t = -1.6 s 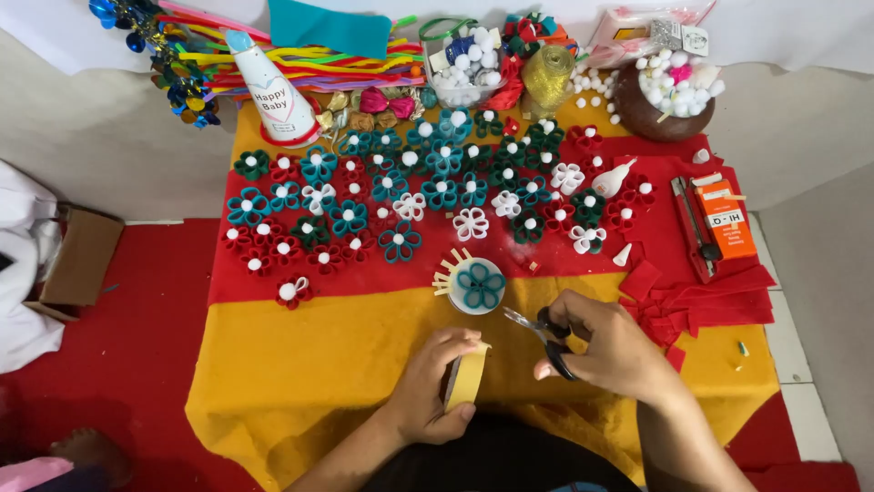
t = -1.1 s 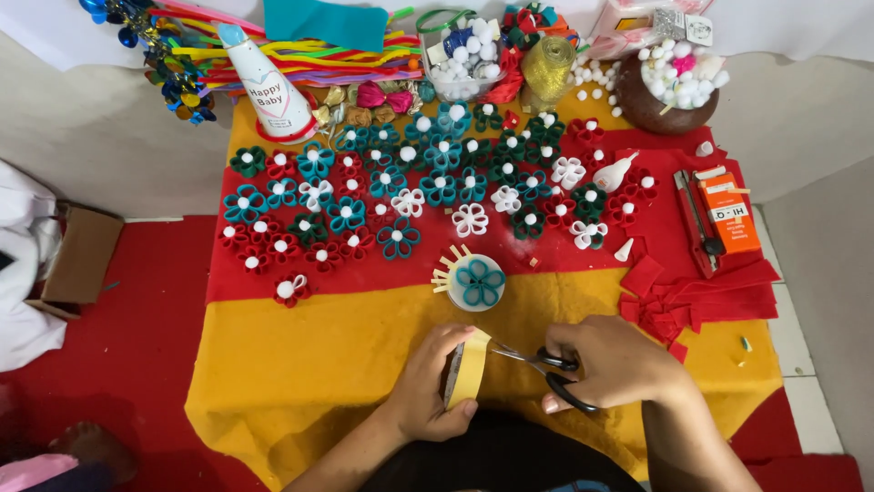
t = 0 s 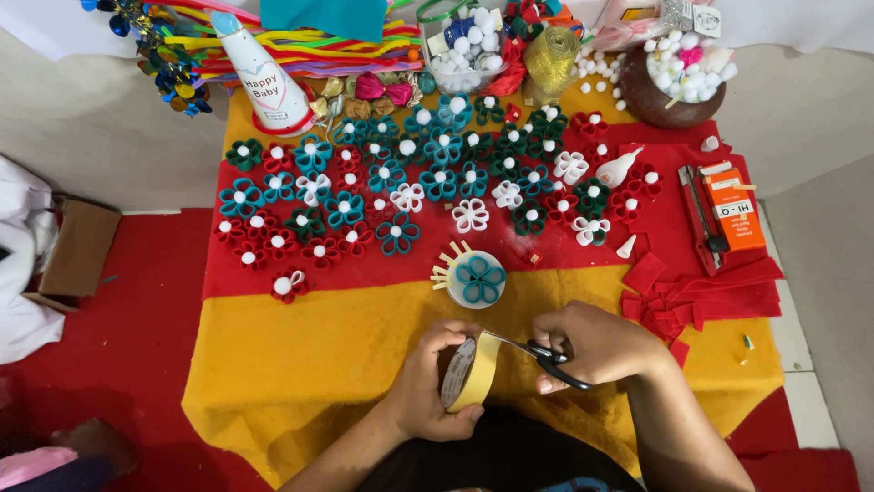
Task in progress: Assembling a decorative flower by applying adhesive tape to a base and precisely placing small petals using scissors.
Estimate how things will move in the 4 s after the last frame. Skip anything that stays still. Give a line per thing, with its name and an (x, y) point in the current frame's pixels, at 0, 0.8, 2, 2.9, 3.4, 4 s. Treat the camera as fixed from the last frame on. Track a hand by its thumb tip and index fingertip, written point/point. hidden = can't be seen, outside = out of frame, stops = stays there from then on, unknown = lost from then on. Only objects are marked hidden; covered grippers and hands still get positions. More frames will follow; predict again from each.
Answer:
left hand: (477, 411)/(463, 337) (478, 412)/(462, 340) (481, 412)/(464, 340) (497, 412)/(469, 342) (488, 407)/(463, 349) (475, 341)/(468, 328)
right hand: (539, 394)/(556, 363) (536, 398)/(555, 365) (536, 399)/(563, 365) (538, 395)/(565, 359) (547, 383)/(568, 353) (543, 365)/(550, 338)

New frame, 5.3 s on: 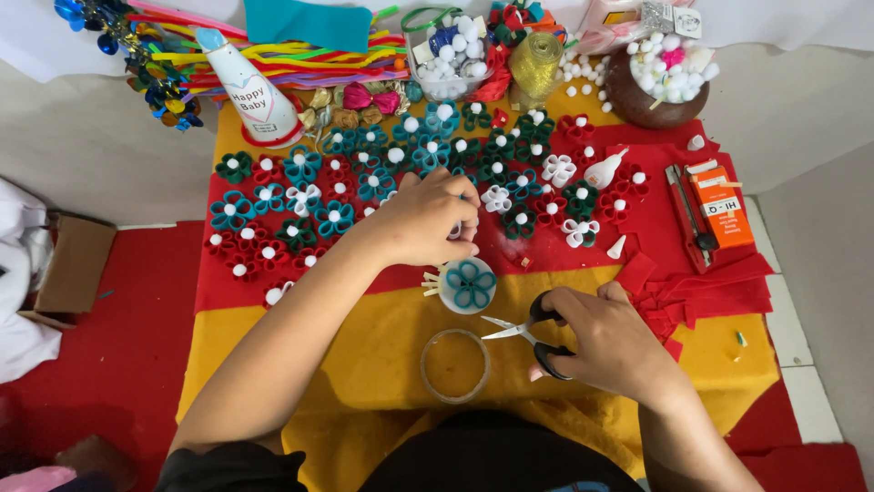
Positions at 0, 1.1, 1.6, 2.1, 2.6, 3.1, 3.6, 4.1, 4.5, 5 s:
yellow tape roll: (455, 365) (455, 365) (452, 362) (458, 349) (466, 355) (469, 357) (469, 357) (469, 356) (470, 356) (459, 365)
black-handled scissors: (526, 329) (534, 326) (552, 314) (543, 345) (533, 356) (530, 354) (530, 352) (531, 351) (532, 348) (524, 343)
left hand: (466, 246)/(454, 247) (461, 250)/(456, 230) (476, 409)/(443, 368) (464, 395)/(439, 390) (471, 406)/(441, 398) (473, 411)/(444, 397) (473, 412)/(444, 395) (474, 411)/(443, 396) (475, 412)/(442, 395) (472, 400)/(448, 404)
right hand: (533, 374)/(548, 316) (535, 370)/(554, 312) (555, 361)/(571, 313) (542, 392)/(568, 353) (533, 399)/(552, 362) (524, 393)/(553, 362) (523, 391)/(554, 364) (523, 388)/(555, 362) (533, 377)/(557, 357) (536, 384)/(539, 328)

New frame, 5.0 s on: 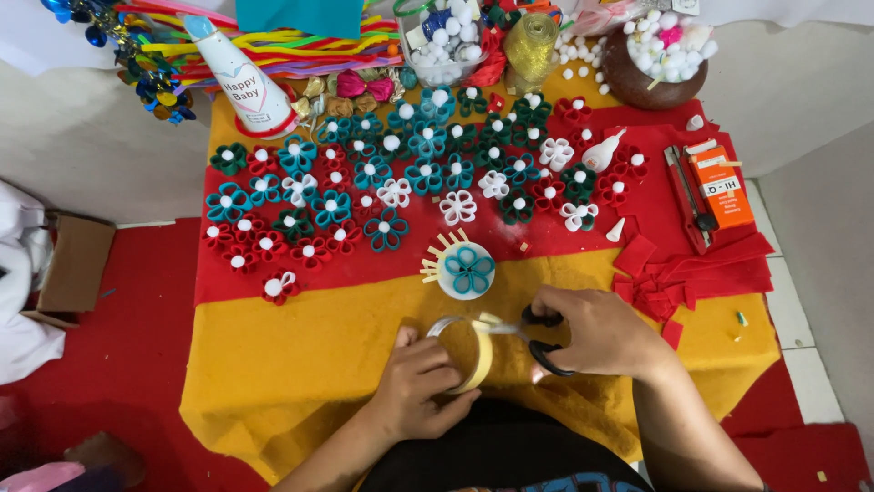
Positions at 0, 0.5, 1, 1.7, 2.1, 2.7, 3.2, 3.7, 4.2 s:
black-handled scissors: (526, 332) (517, 333) (519, 327) (513, 341) (518, 332) (519, 311) stops
small cut tape strip: (489, 320) (487, 326) (490, 321) (493, 338) (478, 321) (486, 324) (502, 338) (500, 344) (498, 332)
left hand: (474, 390)/(450, 395) (465, 345)/(457, 325) (451, 319)/(448, 316) (480, 336)/(478, 334) (466, 321)/(466, 317) (471, 347)/(476, 330) (476, 341)/(498, 343) (473, 339)/(490, 351) (469, 335)/(490, 333)
right hand: (539, 373)/(540, 317) (537, 371)/(531, 312) (541, 354)/(535, 305) (542, 377)/(527, 316) (543, 360)/(530, 305) (549, 351)/(543, 291) (519, 347)/(514, 321) (521, 336)/(516, 330) (513, 336)/(507, 331)

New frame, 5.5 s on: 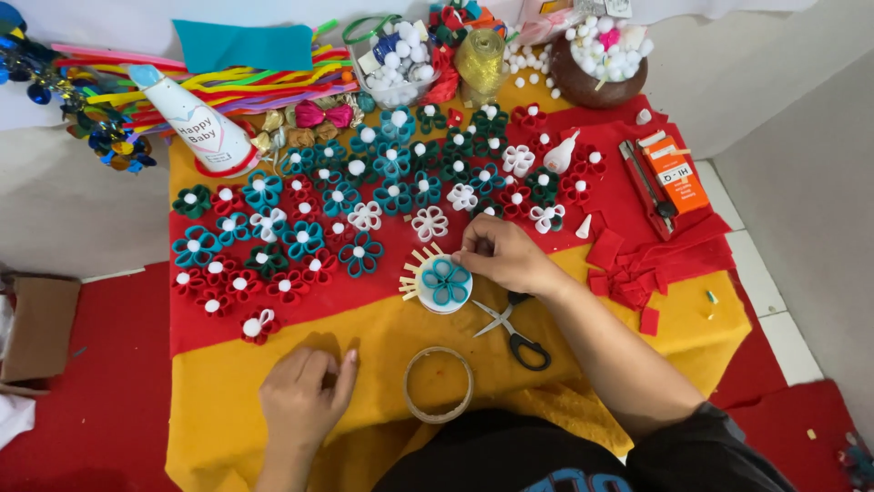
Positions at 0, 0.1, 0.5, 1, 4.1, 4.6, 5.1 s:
left hand: (343, 347)/(330, 380) (340, 349)/(326, 383) (339, 342)/(322, 368) (343, 340)/(327, 357) unknown
right hand: (459, 259)/(469, 258) (459, 254)/(471, 254) (458, 259)/(465, 253) (458, 254)/(456, 254) (581, 412)/(578, 406) (613, 390)/(608, 379) outside/(655, 487)

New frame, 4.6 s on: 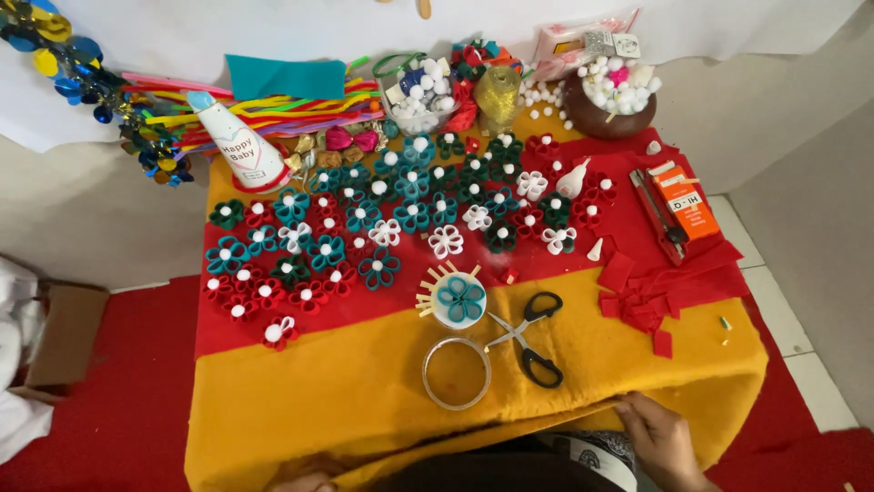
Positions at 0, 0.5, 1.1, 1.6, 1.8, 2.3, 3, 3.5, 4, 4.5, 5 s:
black-handled scissors: (518, 333) (518, 333) (518, 333) (518, 333) (518, 333) (518, 333) (518, 333) (543, 340) (579, 351) (639, 346) (572, 305)
round white base with teal flower: (457, 301) (457, 301) (457, 301) (475, 301) (479, 299) (492, 302) stops
small cut tape strip: (451, 267) (451, 267) (451, 267) (495, 270) (500, 271) stops
small cut tape strip: (475, 271) (475, 271) (475, 271) (508, 292) (511, 294) (524, 289) stops
right hand: (620, 414)/(614, 403) outside (499, 323)/(505, 280) (492, 327)/(501, 307) (494, 325)/(504, 306) (512, 329)/(520, 308) (570, 384)/(563, 313) (587, 368)/(571, 325) (621, 369)/(593, 334) (630, 378)/(637, 330) (557, 327)/(560, 299)

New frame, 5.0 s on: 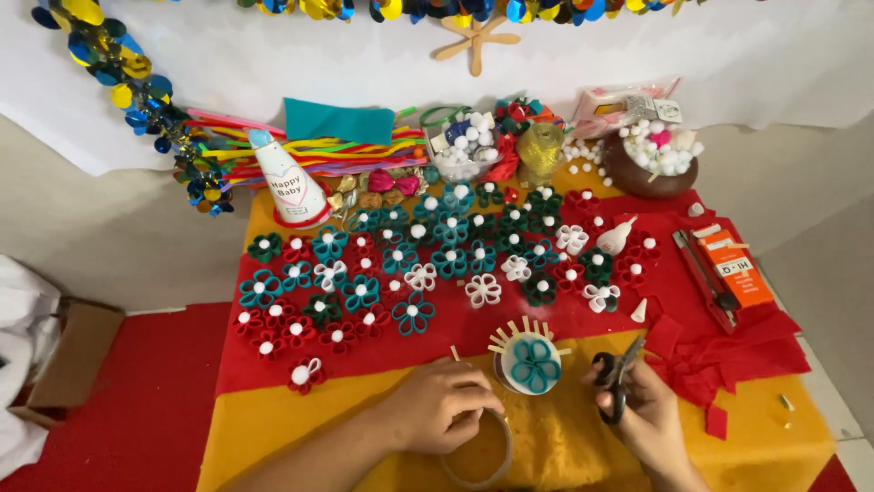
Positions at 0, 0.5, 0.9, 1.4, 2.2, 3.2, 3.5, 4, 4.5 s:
yellow tape roll: (475, 446) (461, 450) (439, 328) (503, 286) (514, 262) (513, 254) (511, 254) (492, 234) (491, 229)
black-handled scissors: (617, 374) (610, 380) (757, 368) (614, 235) (604, 229) (594, 212) (588, 213) (603, 203) (589, 232)
left hand: (473, 409)/(496, 411) (463, 420)/(475, 414) (431, 291)/(438, 276) (498, 247)/(495, 235) (542, 298)/(530, 223) (535, 289)/(522, 217) (538, 285)/(517, 220) (514, 256)/(495, 203) (512, 249)/(483, 189)
right hand: (598, 396)/(599, 367) (591, 396)/(592, 371) (692, 391)/(724, 345) (540, 264)/(577, 219) (544, 235)/(583, 207) (540, 230)/(571, 203) (540, 225)/(571, 202) (551, 229)/(597, 194) (569, 276)/(609, 228)

